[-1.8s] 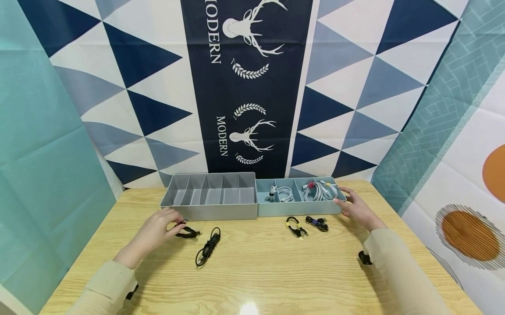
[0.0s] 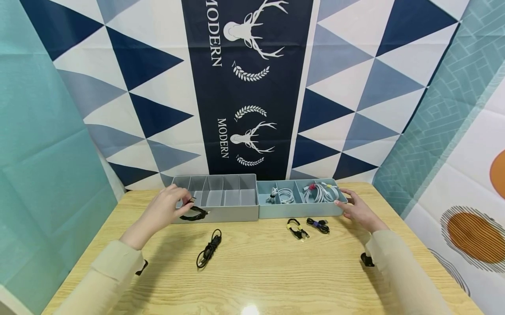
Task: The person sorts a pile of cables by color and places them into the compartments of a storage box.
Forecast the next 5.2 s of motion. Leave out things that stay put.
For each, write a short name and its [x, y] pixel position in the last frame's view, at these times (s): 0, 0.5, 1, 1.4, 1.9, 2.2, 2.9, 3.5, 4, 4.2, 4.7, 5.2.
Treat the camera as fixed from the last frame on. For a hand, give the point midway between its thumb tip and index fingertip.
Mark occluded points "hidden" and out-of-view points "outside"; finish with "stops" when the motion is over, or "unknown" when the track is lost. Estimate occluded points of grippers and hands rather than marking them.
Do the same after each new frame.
black cable with red tie: [194, 213] [199, 206] [205, 197] [211, 189] [219, 184] [222, 181] [229, 179] [235, 181] [242, 185] [245, 188] [246, 190] [245, 192]
left hand: [200, 205] [204, 197] [211, 187] [216, 180] [223, 173] [227, 171] [233, 167] [238, 168] [243, 174] [247, 176] [249, 177] [250, 179]

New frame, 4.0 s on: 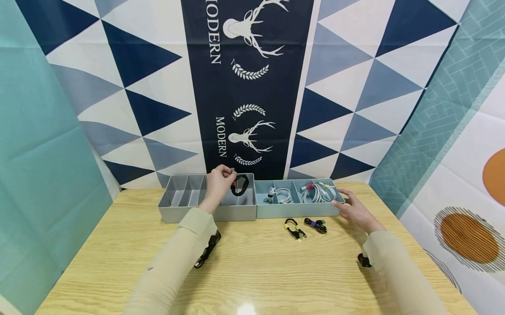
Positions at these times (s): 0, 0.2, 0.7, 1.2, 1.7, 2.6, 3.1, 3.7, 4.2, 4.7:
black cable with red tie: [240, 185] [243, 187] [244, 189] [243, 192] [245, 195] stops
left hand: [241, 173] [245, 176] [247, 177] [248, 179] [251, 183] [251, 185] [249, 186] [243, 186] [237, 193] [231, 203]

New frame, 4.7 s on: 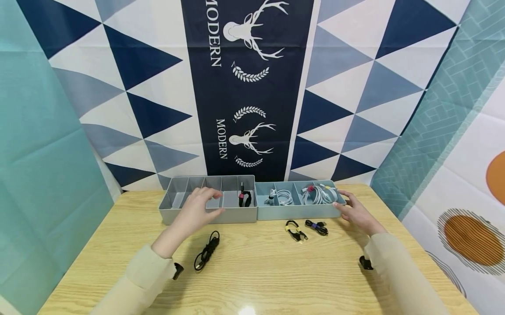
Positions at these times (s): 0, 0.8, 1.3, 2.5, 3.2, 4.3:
left hand: [232, 204] [218, 226] [214, 244] [205, 266] [204, 258] [208, 240]

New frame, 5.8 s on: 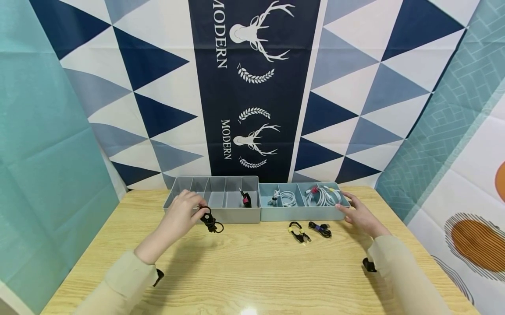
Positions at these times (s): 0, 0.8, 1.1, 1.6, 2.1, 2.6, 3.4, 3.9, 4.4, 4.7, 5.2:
long bundled black cable: [210, 221] [216, 206] [221, 200] [223, 190] [226, 182] [227, 182] [230, 192] [231, 192] [233, 194] [232, 197] [233, 198]
left hand: [216, 210] [221, 193] [223, 187] [226, 178] [227, 169] [230, 169] [232, 179] [233, 182] [234, 183] [237, 185] [240, 185]

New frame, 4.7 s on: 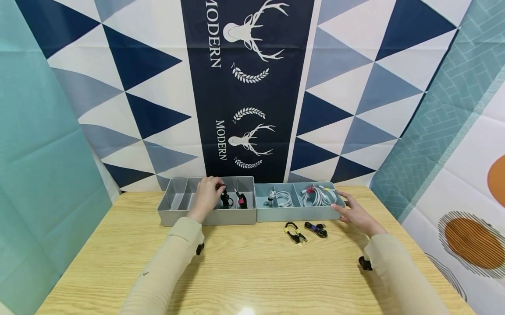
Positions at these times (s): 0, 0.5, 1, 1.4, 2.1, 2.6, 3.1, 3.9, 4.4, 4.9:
left hand: [232, 186] [235, 186] [235, 188] [232, 186] [228, 184] [230, 184] [236, 188] [251, 196] [264, 203] [280, 213]

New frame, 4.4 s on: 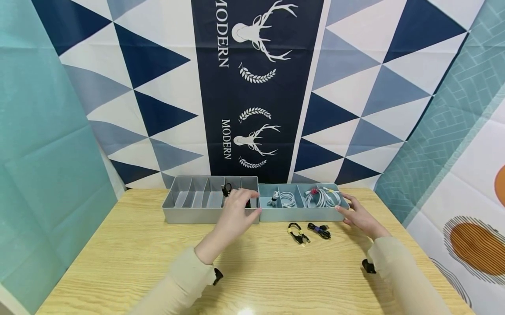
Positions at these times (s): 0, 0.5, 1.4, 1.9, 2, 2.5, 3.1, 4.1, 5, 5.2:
left hand: [269, 203] [284, 213] [303, 226] [307, 230] [308, 230] [307, 234] [305, 237] [304, 243] [299, 241] [297, 240]

